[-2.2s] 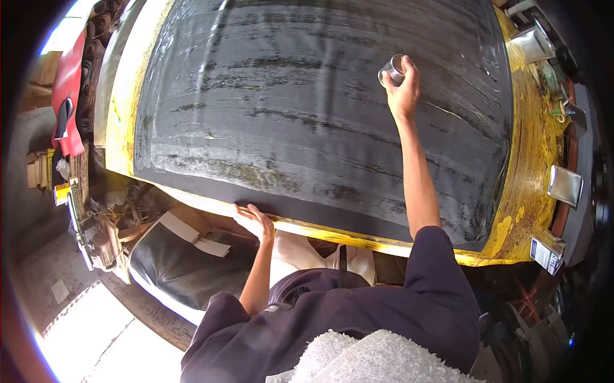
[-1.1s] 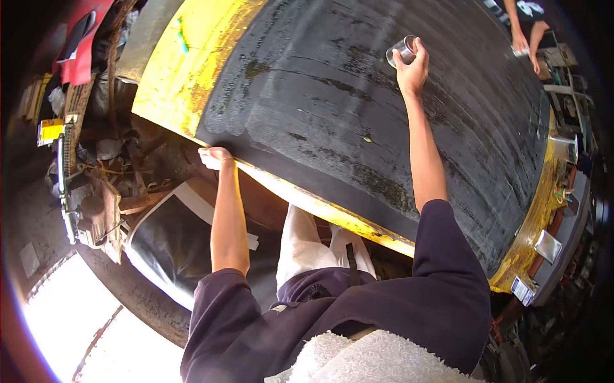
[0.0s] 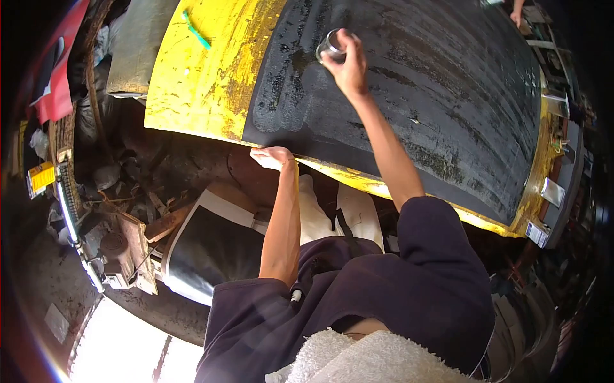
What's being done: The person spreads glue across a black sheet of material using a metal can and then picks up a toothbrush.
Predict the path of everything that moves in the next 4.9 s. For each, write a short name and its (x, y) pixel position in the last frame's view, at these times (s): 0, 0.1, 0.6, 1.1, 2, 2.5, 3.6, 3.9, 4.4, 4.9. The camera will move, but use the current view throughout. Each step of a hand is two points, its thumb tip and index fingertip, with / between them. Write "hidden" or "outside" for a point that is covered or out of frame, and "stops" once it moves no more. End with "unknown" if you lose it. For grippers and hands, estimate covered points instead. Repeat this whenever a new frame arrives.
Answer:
metal can: (332, 47) (328, 60) (358, 75) (421, 111) (475, 151) (502, 180) (516, 219) (516, 218) (521, 203) (530, 178)
left hand: (248, 148)/(261, 146) (249, 148)/(261, 145) (248, 149)/(259, 145) (247, 151)/(257, 145) (264, 164)/(270, 164) (333, 194)/(328, 200) (427, 207)/(422, 212) (421, 204)/(424, 206) (425, 205)/(428, 208) (401, 203)/(403, 201)
right hand: (321, 54)/(339, 33) (317, 67)/(334, 46) (347, 81)/(366, 62) (415, 111)/(436, 103) (470, 150)/(488, 145) (497, 178)/(511, 178) (514, 216)/(523, 220) (514, 216)/(522, 219) (518, 201)/(528, 202) (529, 174)/(537, 176)

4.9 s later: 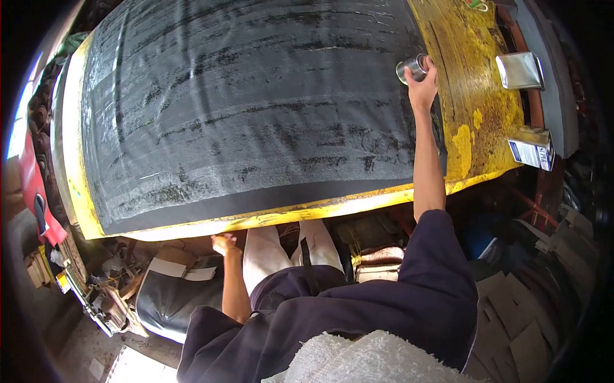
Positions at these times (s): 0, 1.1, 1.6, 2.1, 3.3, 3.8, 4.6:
metal can: (413, 70) (200, 80) (137, 113) (102, 141) (132, 133) (202, 103) (371, 70)
left hand: (212, 231)/(219, 228) (183, 221)/(190, 216) (125, 228)/(130, 225) (125, 233)/(128, 232) stops
right hand: (405, 66)/(426, 57) (197, 82)/(200, 59) (136, 116)/(133, 98) (102, 146)/(96, 132) (133, 137)/(127, 123) (201, 105)/(203, 83) (364, 69)/(388, 55)

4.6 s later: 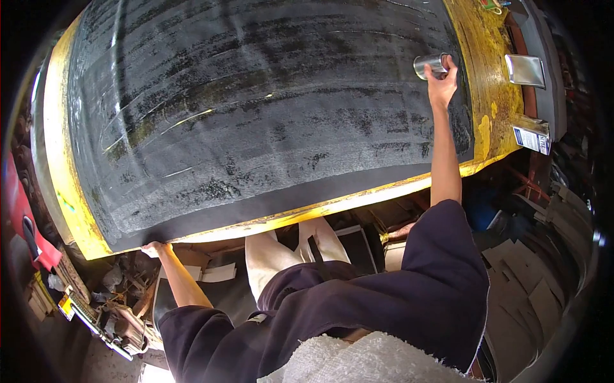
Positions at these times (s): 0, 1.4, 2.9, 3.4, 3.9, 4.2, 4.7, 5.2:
metal can: (431, 66) (314, 89) (106, 205) (104, 223) (105, 235) (104, 241) (102, 242) (107, 235)
left hand: (139, 248)/(141, 240) (145, 240)/(145, 239) (118, 257)/(113, 257) (115, 246)/(112, 248) (113, 247)/(114, 248) (106, 250)/(110, 248) (106, 246)/(109, 243) (97, 246)/(99, 244)
right hand: (425, 64)/(447, 55) (306, 87)/(329, 66) (107, 206)/(96, 196) (107, 225)/(95, 217) (108, 236)/(96, 230) (107, 242)/(97, 237) (105, 246)/(96, 236) (100, 237)/(108, 217)

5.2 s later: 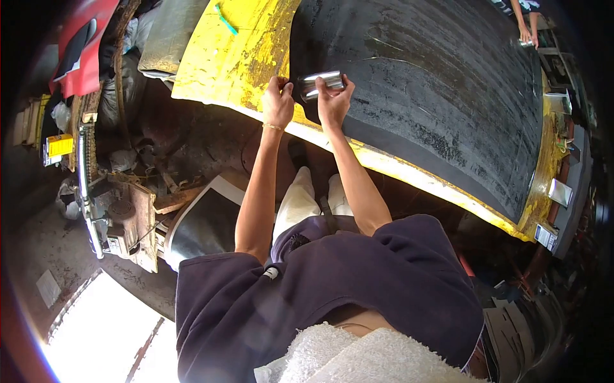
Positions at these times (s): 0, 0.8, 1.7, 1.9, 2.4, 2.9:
metal can: (321, 85) (339, 83) (369, 85) (329, 89) (216, 86) (230, 81)
green toothbrush: (226, 20) (226, 20) (226, 20) (226, 20) (226, 20) (290, 9)
left hand: (290, 81)/(286, 82) (302, 78)/(297, 76) (355, 117)/(336, 84) (333, 119)/(307, 88) (228, 96)/(211, 93) (246, 84)/(231, 86)
right hand: (316, 78)/(343, 75) (362, 77)/(346, 90) (380, 82)/(346, 97) (335, 81)/(312, 98) (231, 29)/(240, 35) (294, 29)/(303, 28)

